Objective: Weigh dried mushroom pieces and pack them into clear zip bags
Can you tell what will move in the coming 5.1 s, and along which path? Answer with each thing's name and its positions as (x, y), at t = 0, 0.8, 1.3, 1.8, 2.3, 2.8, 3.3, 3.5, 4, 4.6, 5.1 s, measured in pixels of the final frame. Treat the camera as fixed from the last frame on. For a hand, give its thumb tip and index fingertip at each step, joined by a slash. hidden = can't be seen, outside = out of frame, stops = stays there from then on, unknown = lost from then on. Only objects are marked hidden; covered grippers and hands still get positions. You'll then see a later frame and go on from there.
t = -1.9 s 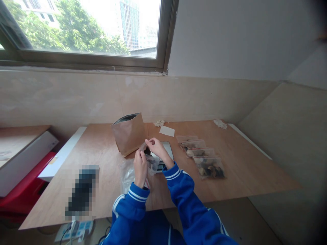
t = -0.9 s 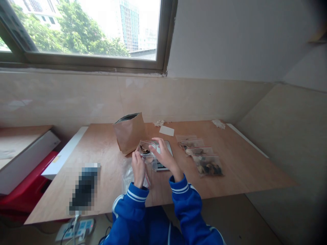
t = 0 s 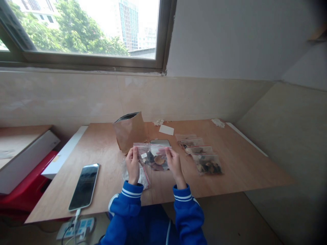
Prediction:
clear zip bag filled with mushroom pieces: (152, 157) (153, 154) (150, 157) (148, 160) stops
left hand: (136, 148)/(140, 152) (137, 149)/(138, 148) (144, 152)/(145, 150) (142, 153)/(142, 153) (142, 151)/(141, 152) (142, 152)/(141, 152) (139, 152)/(138, 154) (140, 152)/(139, 154) (142, 152)/(142, 152) (144, 152)/(144, 151) (145, 154)/(146, 153)
right hand: (166, 148)/(159, 151) (168, 148)/(166, 144) (148, 147)/(146, 152) (149, 151)/(146, 155) (147, 151)/(144, 155) (147, 148)/(145, 153) (142, 150)/(141, 152) (144, 148)/(142, 152) (148, 148)/(148, 153) (148, 148)/(147, 151) (150, 149)/(150, 153)

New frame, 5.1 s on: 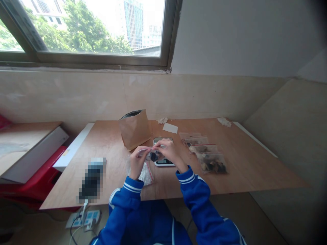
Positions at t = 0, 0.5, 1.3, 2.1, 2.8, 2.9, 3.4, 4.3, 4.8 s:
left hand: (149, 150)/(150, 149) (146, 148)/(146, 147) (140, 147)/(142, 147) (143, 148)/(145, 148) (148, 148)/(149, 147) (148, 148)/(148, 147) (148, 148)/(148, 148) (151, 150)/(151, 149) (152, 148)/(152, 148)
right hand: (154, 146)/(154, 150) (157, 144)/(157, 148) (164, 143)/(162, 144) (162, 143)/(159, 146) (163, 145)/(160, 147) (163, 144)/(161, 146) (159, 145)/(158, 146) (154, 149)/(153, 149) (159, 145)/(155, 149)

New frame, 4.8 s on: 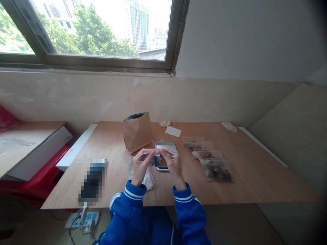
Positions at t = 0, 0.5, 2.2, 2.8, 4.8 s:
clear zip bag filled with mushroom pieces: (156, 159) (157, 158) (150, 157) (168, 156) (192, 147)
brown kraft paper pouch with red label: (137, 132) (137, 132) (137, 132) (137, 132) (144, 149)
left hand: (154, 152)/(154, 152) (146, 151)/(149, 154) unknown
right hand: (161, 149)/(157, 153) (161, 150)/(160, 148) (157, 152)/(156, 154) (184, 146)/(181, 149) unknown

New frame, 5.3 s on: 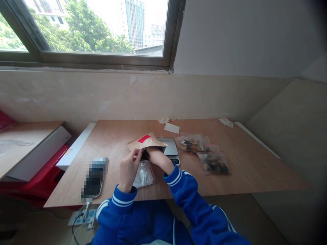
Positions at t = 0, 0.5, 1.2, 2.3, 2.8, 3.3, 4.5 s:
handful of dried mushroom pieces: hidden (146, 147) (169, 143) stops
handful of dried mushroom pieces: hidden hidden hidden hidden hidden (147, 153) (170, 146)
left hand: (142, 152)/(142, 155) (142, 148)/(142, 149) (135, 141)/(134, 144) (140, 152)/(139, 152) (140, 158)/(140, 158) (141, 151)/(141, 152) (138, 145)/(137, 147)
right hand: (145, 152)/(140, 148) (152, 150)/(146, 152) (169, 144)/(170, 143) (149, 150)/(145, 152) (131, 151)/(131, 147) (147, 153)/(141, 153) (177, 148)/(175, 146)

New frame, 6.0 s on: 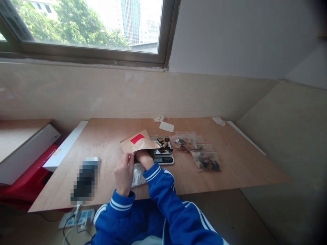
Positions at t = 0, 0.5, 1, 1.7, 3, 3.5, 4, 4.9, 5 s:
brown kraft paper pouch with red label: (139, 144) (140, 141) (142, 141) (142, 138) (137, 143) (136, 142) (138, 141) (131, 131) (131, 131)
few dried mushroom pieces: hidden hidden (143, 153) (158, 144) stops
left hand: (133, 156)/(133, 157) (134, 152)/(133, 153) (136, 152)/(135, 153) (132, 145)/(130, 146) (133, 158)/(131, 158) (132, 156)/(130, 157) (134, 155)/(132, 155) (121, 126)/(121, 129) (118, 125)/(119, 126)
right hand: (128, 147)/(127, 144) (142, 152)/(135, 156) (142, 155)/(137, 154) (161, 149)/(163, 145) (124, 150)/(123, 147) (126, 149)/(124, 144) unknown

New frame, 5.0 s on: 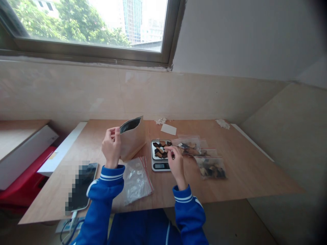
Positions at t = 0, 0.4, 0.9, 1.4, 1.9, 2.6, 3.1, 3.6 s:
empty clear zip bag: (137, 181) (137, 181) (137, 178) (137, 178) (155, 159) (154, 154) stops
left hand: (117, 129)/(118, 130) (133, 165)/(132, 167) (143, 173)/(142, 178) (143, 171)/(144, 178) (143, 157)/(140, 166) (146, 147)/(146, 155) stops
right hand: (169, 151)/(163, 149) (151, 180)/(147, 176) (150, 176)/(148, 172) (141, 175)/(143, 173) (163, 155)/(163, 160) (162, 156)/(163, 149) (164, 153)/(165, 151) (167, 141)/(167, 144)

